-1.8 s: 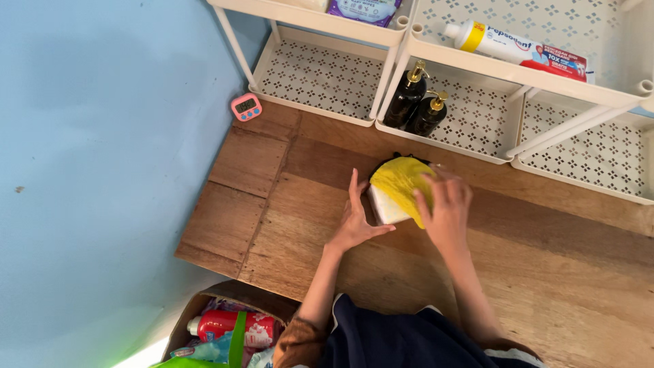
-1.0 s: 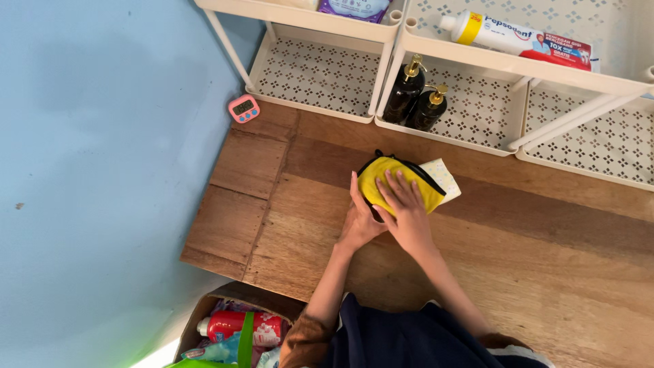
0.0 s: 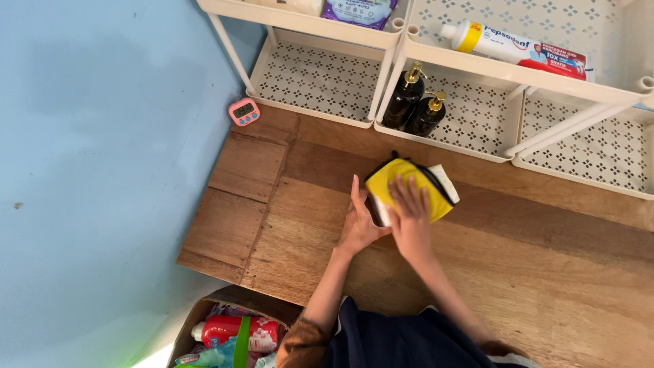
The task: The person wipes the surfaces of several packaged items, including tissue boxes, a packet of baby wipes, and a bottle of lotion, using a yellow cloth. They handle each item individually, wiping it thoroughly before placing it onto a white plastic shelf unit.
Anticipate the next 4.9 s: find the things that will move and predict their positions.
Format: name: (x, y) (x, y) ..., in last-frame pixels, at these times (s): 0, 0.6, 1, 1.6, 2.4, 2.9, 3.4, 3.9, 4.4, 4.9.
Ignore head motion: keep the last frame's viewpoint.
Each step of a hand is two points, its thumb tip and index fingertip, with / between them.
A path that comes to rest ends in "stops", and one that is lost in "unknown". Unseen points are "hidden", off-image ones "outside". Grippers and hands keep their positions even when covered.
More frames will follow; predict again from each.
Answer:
yellow cloth with black trim: (408, 188) (409, 188) (431, 171) (435, 178) (403, 192) (424, 184) (434, 179) (431, 179) (423, 185) (414, 178)
white and pale yellow tissue pack: (414, 195) (414, 197) (405, 199) (406, 201) (414, 199) (400, 203) (404, 202) (403, 202) (397, 205) (390, 191)
left hand: (396, 227)/(353, 178) (398, 228)/(353, 180) (399, 228)/(353, 180) (399, 230)/(353, 180) (395, 227)/(352, 179) (399, 232)/(353, 181) (399, 231)/(352, 181) (399, 231)/(352, 180) (398, 230)/(352, 182) (367, 210)/(371, 181)
right hand: (388, 203)/(391, 181) (387, 201)/(391, 180) (414, 180)/(417, 161) (418, 187)/(422, 168) (386, 208)/(388, 187) (404, 192)/(406, 174) (415, 187)/(421, 168) (412, 191)/(419, 171) (402, 198)/(414, 174) (405, 198)/(408, 178)

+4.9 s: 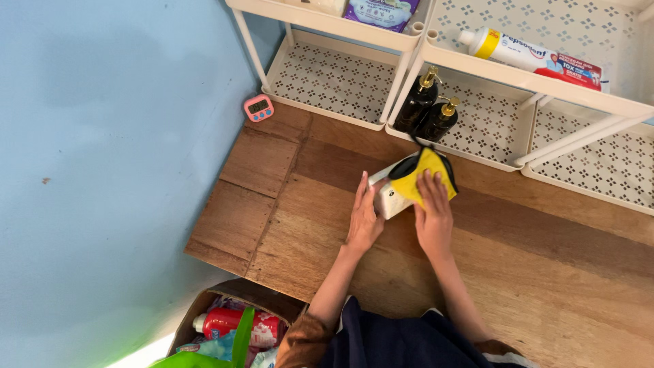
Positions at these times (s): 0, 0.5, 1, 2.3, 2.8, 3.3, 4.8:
yellow cloth with black trim: (424, 176) (417, 189) (409, 189) (437, 175) (421, 182) (414, 185) (419, 189)
white and pale yellow tissue pack: (399, 188) (410, 190) (427, 181) (408, 197) (414, 190) (419, 185) (420, 188)
left hand: (375, 205)/(381, 177) (399, 215)/(356, 177) (399, 217)/(368, 171) (404, 220)/(366, 174) (402, 217)/(363, 173) stops
right hand: (414, 196)/(418, 175) (404, 207)/(406, 187) (386, 210)/(389, 188) (419, 190)/(422, 168) (401, 195)/(403, 175) (396, 204)/(398, 181) (398, 209)/(402, 185)

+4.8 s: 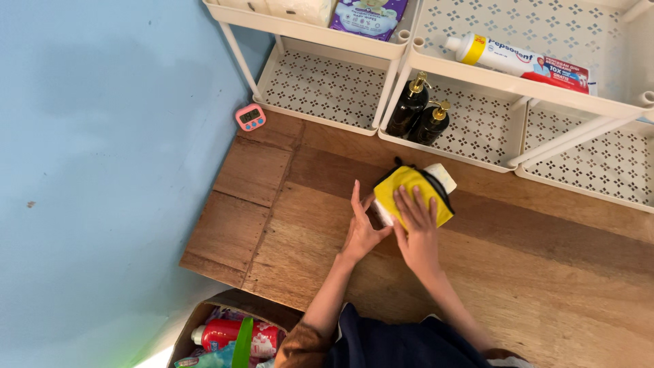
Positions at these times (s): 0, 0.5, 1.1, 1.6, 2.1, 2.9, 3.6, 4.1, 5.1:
yellow cloth with black trim: (413, 195) (420, 190) (403, 198) (420, 188) (424, 196) (404, 196) (428, 185) (400, 196) (414, 195)
white and pale yellow tissue pack: (414, 194) (408, 200) (420, 188) (407, 202) (397, 201) (415, 196) (401, 204) (417, 195) (409, 204)
left hand: (394, 224)/(355, 181) (395, 226)/(356, 182) (392, 223)/(355, 180) (392, 222)/(367, 188) (398, 227)/(353, 182) (395, 230)/(352, 187) stops
right hand: (393, 215)/(396, 192) (401, 209)/(405, 186) (383, 222)/(388, 197) (404, 206)/(408, 183) (407, 216)/(412, 195) (385, 217)/(387, 194) (407, 197)/(412, 176) (382, 217)/(384, 195) (390, 209)/(395, 187)

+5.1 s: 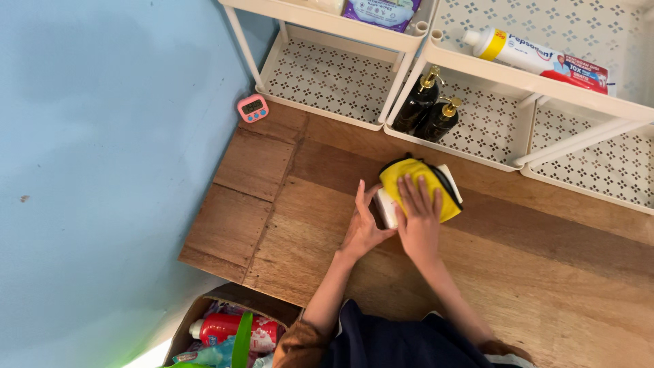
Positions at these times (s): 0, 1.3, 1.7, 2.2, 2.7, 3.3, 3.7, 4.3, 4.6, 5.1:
yellow cloth with black trim: (420, 188) (412, 195) (434, 188) (446, 188) (447, 181) (446, 184) (451, 184) (461, 180) stops
white and pale yellow tissue pack: (415, 197) (425, 193) (407, 202) (411, 201) (411, 198) (411, 210) (414, 211) (419, 203) (419, 204) (417, 199)
left hand: (399, 228)/(359, 181) (398, 224)/(357, 180) (402, 229)/(360, 181) (402, 229)/(362, 182) (412, 239)/(373, 195) (407, 235)/(374, 191) (404, 236)/(374, 192) (400, 232)/(371, 187) (398, 233)/(372, 187) (397, 227)/(370, 182)
right hand: (395, 202)/(401, 179) (388, 213)/(393, 189) (408, 202)/(416, 179) (420, 200)/(430, 177) (430, 196)/(435, 176) (425, 193)/(428, 173) (432, 190)/(438, 170) (471, 187)/(459, 189) (472, 186)/(454, 195) (474, 184)/(456, 186)

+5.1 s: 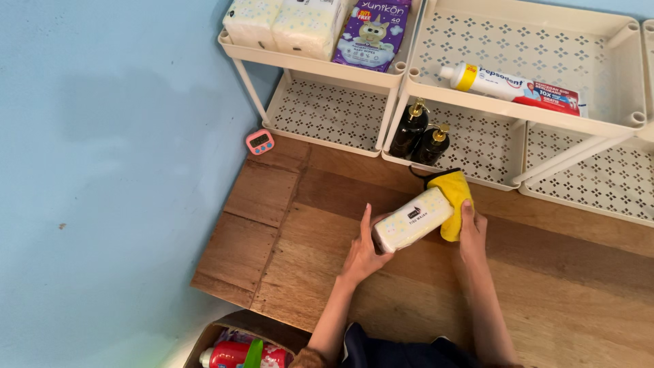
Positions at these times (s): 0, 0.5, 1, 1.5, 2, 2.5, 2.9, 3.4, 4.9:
yellow cloth with black trim: (453, 200) (428, 212) (456, 229) (453, 221) (460, 217) (442, 229) stops
white and pale yellow tissue pack: (413, 220) (395, 208) (413, 210) (407, 210) (386, 212) (356, 191) (273, 16) outside hidden
left hand: (395, 249)/(366, 205) (404, 259)/(389, 218) (404, 225)/(426, 194) (403, 227)/(413, 193) (389, 227)/(382, 187) (352, 231)/(326, 186) (264, 61)/(234, 30) (268, 2)/outside outside/(300, 364)
right hand: (470, 204)/(454, 206) (441, 218)/(430, 218) (456, 236)/(443, 231) (458, 230)/(443, 225) (465, 226)/(477, 205) (361, 235)/(394, 178) (309, 80)/(314, 32) (322, 70)/(317, 46) (320, 293)/(311, 277)

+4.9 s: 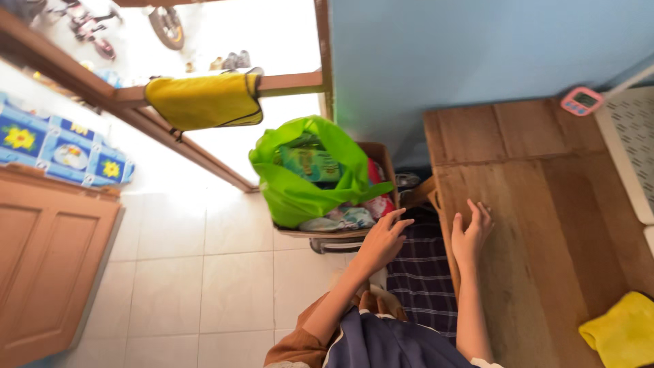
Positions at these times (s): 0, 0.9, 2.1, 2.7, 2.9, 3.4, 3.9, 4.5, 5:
yellow cloth with black trim: (623, 332) (623, 332) (623, 332) (622, 316) (610, 263) (567, 227) (552, 204) (551, 209) (549, 214)
blue baby wipes packet: hidden hidden (493, 231) (514, 247) (529, 234) (523, 231) (547, 243) (551, 244) (552, 248)
left hand: (403, 239)/(411, 219) (286, 179)/(273, 168) (466, 214)/(469, 186) (503, 207)/(498, 201) (513, 198)/(506, 196) (517, 199)/(514, 196) (515, 197)/(517, 191) (516, 196)/(522, 189) (513, 200)/(516, 196)
right hand: (456, 214)/(467, 200) (321, 181)/(315, 153) (455, 250)/(488, 201) (596, 307)/(625, 306) (552, 275)/(600, 266) (535, 223)/(566, 220) (505, 207)/(538, 197) (503, 211)/(535, 200) (504, 217)/(535, 204)

